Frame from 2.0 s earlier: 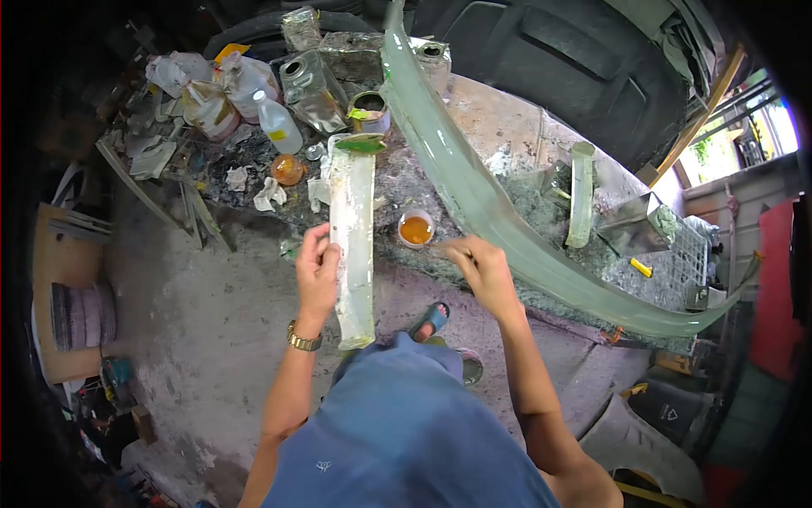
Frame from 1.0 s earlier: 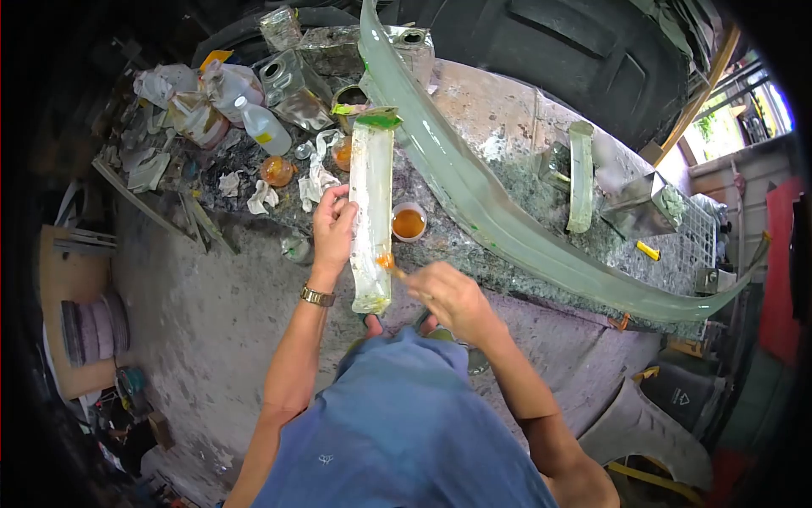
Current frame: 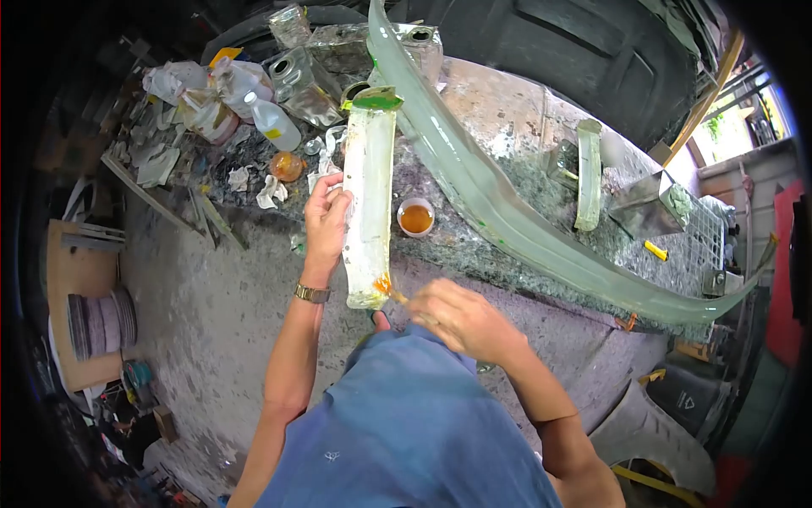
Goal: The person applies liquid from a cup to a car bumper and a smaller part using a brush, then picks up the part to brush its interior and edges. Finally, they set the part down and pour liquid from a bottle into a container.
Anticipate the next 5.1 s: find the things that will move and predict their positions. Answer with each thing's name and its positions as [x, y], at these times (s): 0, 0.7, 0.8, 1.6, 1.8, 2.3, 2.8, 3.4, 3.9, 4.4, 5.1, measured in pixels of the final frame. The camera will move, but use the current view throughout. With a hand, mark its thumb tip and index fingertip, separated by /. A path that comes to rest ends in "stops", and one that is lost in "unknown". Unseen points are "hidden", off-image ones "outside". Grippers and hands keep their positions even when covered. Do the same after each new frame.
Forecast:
pale fiberglass channel part with green end: [369, 201] [368, 200] [367, 200] [383, 220] [386, 221] [382, 242] [377, 244] [372, 246] [363, 227] [363, 240] [362, 231]
wooden-handled brush with orange bristles: [402, 298] [407, 274] [415, 291] [404, 230] [409, 214] [419, 166] [403, 183] [422, 179] [399, 325] [419, 156] [393, 212]
left hand: [350, 191]/[348, 178] [345, 195]/[345, 180] [344, 195]/[344, 179] [364, 214]/[363, 197] [365, 221]/[366, 201] [362, 243]/[363, 222] [355, 249]/[356, 230] [350, 245]/[352, 229] [342, 229]/[342, 214] [340, 244]/[341, 223] [342, 232]/[342, 212]
right hand: [421, 323]/[417, 310] [425, 274]/[418, 268] [432, 284]/[426, 280] [408, 215]/[410, 217] [413, 202]/[416, 204] [422, 163]/[426, 159] [406, 215]/[409, 199] [426, 207]/[426, 186] [413, 336]/[404, 323] [425, 171]/[422, 154] [399, 225]/[401, 213]

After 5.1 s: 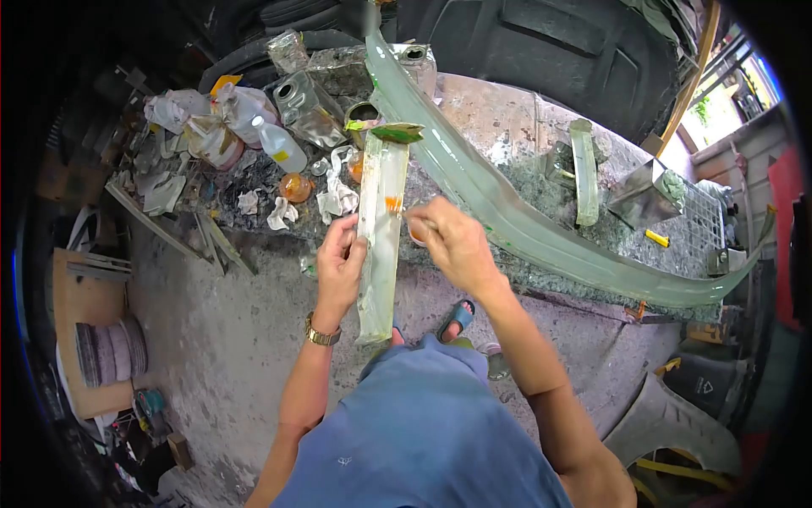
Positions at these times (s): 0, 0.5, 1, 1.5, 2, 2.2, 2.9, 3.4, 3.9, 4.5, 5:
pale fiberglass channel part with green end: [381, 236] [375, 194] [443, 144] [558, 131] [556, 155] [556, 157] [563, 157] [566, 163] [548, 161] stops
pale fiberglass channel part with black mark: [585, 173] [585, 173] [585, 173] [585, 173] [585, 173] [585, 172] [613, 151] [627, 141] [603, 127] [304, 265] [219, 263]
wooden-handled brush with orange bristles: [411, 213] [412, 310] [581, 350] [670, 348] hidden hidden hidden hidden hidden [356, 159] [354, 203]
left hand: [362, 238]/[360, 220] [357, 189]/[355, 174] [429, 130]/[429, 117] [555, 124]/[549, 116] [555, 149]/[553, 142] [557, 151]/[554, 143] [562, 148]/[561, 142] [561, 146]/[559, 142] [622, 94]/[628, 85] [276, 264]/[282, 254] [213, 278]/[212, 273]
right hand: [417, 225]/[418, 214] [419, 338]/[413, 318] [590, 358]/[585, 354] [677, 353]/[674, 352] [614, 184]/[609, 182] [597, 181]/[597, 188] [623, 165]/[617, 169] [638, 157]/[630, 160] [624, 135]/[620, 135] [359, 150]/[360, 151] [362, 203]/[359, 200]

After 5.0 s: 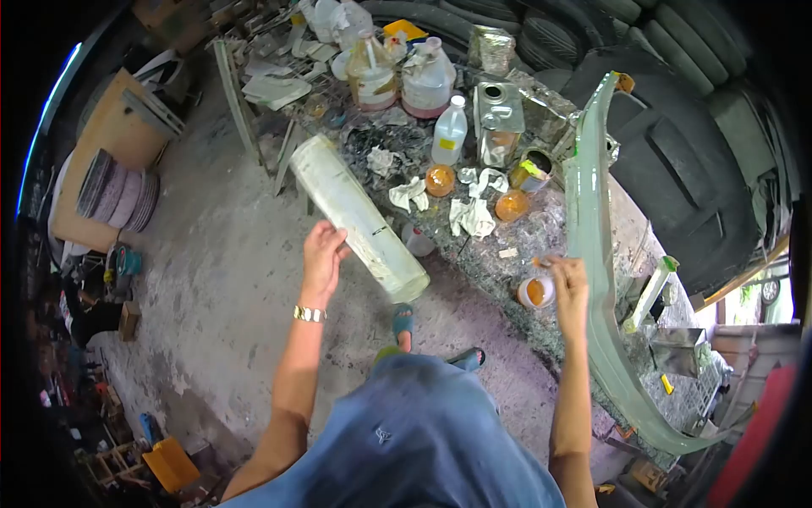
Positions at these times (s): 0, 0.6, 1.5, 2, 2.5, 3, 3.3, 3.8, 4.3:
pale fiberglass channel part with black mark: [358, 218] [399, 244] [490, 302] [504, 326] [507, 330] [513, 329] [513, 332] stops
wooden-handled brush with orange bristles: [546, 263] [570, 287] [562, 300] [594, 325] [539, 342] [490, 374] [485, 376] [494, 369] [567, 334]
left hand: [347, 232]/[347, 225] [386, 258]/[381, 253] [477, 296]/[482, 281] [510, 304]/[515, 293] [520, 308]/[525, 294] [525, 311]/[532, 294] [527, 313]/[533, 296] [526, 316]/[530, 298] [519, 317]/[523, 300]
right hand: [555, 269]/[550, 263] [580, 294]/[579, 288] [573, 303]/[568, 302] [617, 325]/[608, 323] [551, 338]/[545, 337] [502, 368]/[495, 366] [497, 369]/[491, 366] [503, 364]/[500, 360] [579, 333]/[574, 332]

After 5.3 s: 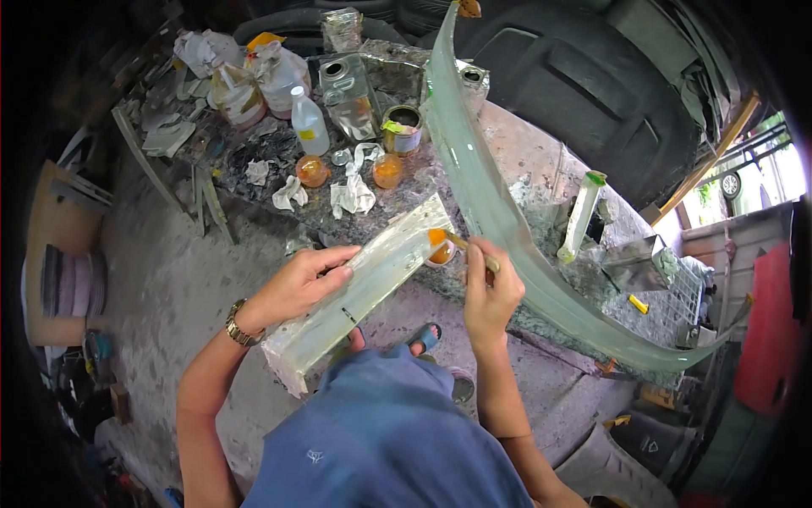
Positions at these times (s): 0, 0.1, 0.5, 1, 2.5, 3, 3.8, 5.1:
pale fiberglass channel part with black mark: [360, 290] [358, 288] [358, 289] [361, 291] [361, 300] [361, 301] [330, 280] [380, 292]
wooden-handled brush with orange bristles: [463, 245] [442, 261] [365, 316] [431, 261] [444, 269] [474, 254] [444, 249] [467, 266]
left hand: [348, 273]/[359, 251] [350, 271]/[359, 250] [351, 268]/[360, 249] [349, 277]/[359, 255] [346, 289]/[360, 261] [341, 293]/[353, 267] [316, 273]/[320, 255] [373, 273]/[380, 250]
right hand: [469, 252]/[470, 247] [439, 269]/[447, 262] [363, 343]/[366, 325] [444, 260]/[441, 259] [456, 276]/[448, 266] [485, 258]/[480, 250] [439, 250]/[440, 245] [467, 274]/[471, 265]

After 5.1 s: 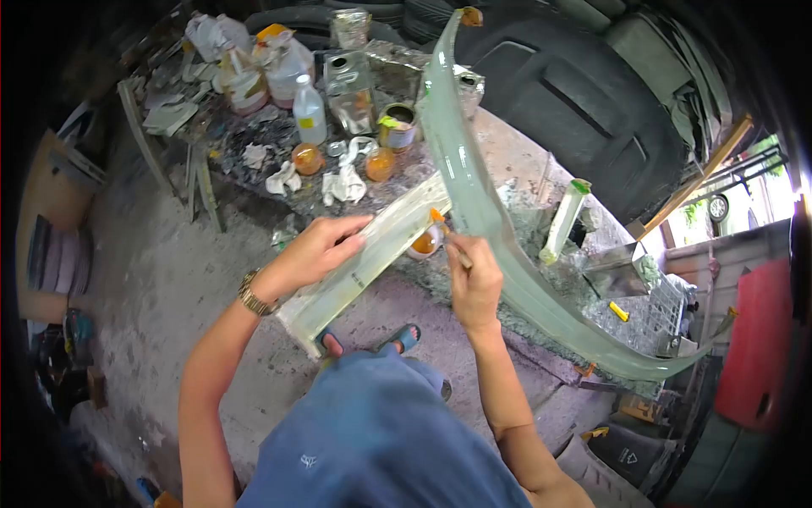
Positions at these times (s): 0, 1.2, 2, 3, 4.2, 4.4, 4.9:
pale fiberglass channel part with black mark: [368, 260] [337, 238] [345, 248] [337, 248] [343, 226] [340, 231] [346, 237]
wooden-handled brush with orange bristles: [452, 239] [324, 332] [436, 254] [392, 280] hidden hidden hidden
left hand: [363, 240]/[370, 221] [331, 211]/[343, 188] [343, 223]/[357, 198] [333, 219]/[346, 197] [330, 211]/[334, 180] [328, 211]/[332, 185] [334, 220]/[340, 195]
right hand: [451, 246]/[456, 238] [342, 343]/[326, 334] [453, 256]/[449, 248] [390, 294]/[397, 279] [350, 331]/[321, 300] [352, 330]/[315, 301] [345, 336]/[310, 308]

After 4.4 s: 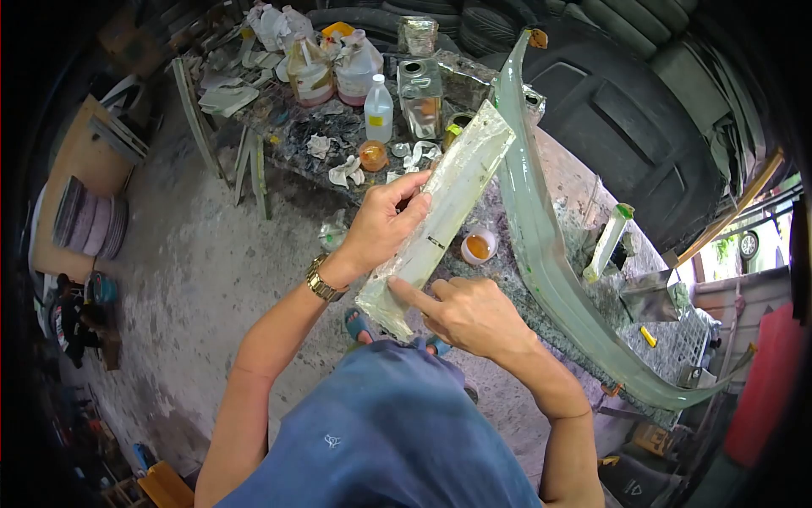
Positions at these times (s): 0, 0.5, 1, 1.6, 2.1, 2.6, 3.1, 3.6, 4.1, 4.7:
pale fiberglass channel part with black mark: [436, 220] [437, 227] [387, 208] [348, 196] [390, 183] [417, 179] [362, 184] [315, 208] [281, 213] [289, 197]
wooden-handled brush with orange bristles: hidden hidden hidden hidden [510, 271] [424, 297] [491, 305] [488, 297] [487, 300] [490, 288]
left hand: [430, 200]/[432, 178] [430, 209]/[434, 189] [365, 193]/[368, 177] [326, 196]/[324, 180] [366, 185]/[366, 161] [376, 197]/[372, 163] [349, 238]/[335, 216] [333, 267]/[309, 253] [328, 282]/[297, 263] [336, 270]/[310, 254]
right hand: [436, 313]/[406, 282] [429, 319]/[400, 288] [485, 317]/[463, 277] [509, 319]/[511, 313] [523, 277]/[521, 271] [434, 305]/[432, 297] [498, 315]/[500, 309] [495, 305]/[497, 298] [496, 309]/[498, 301] [501, 300]/[504, 293]

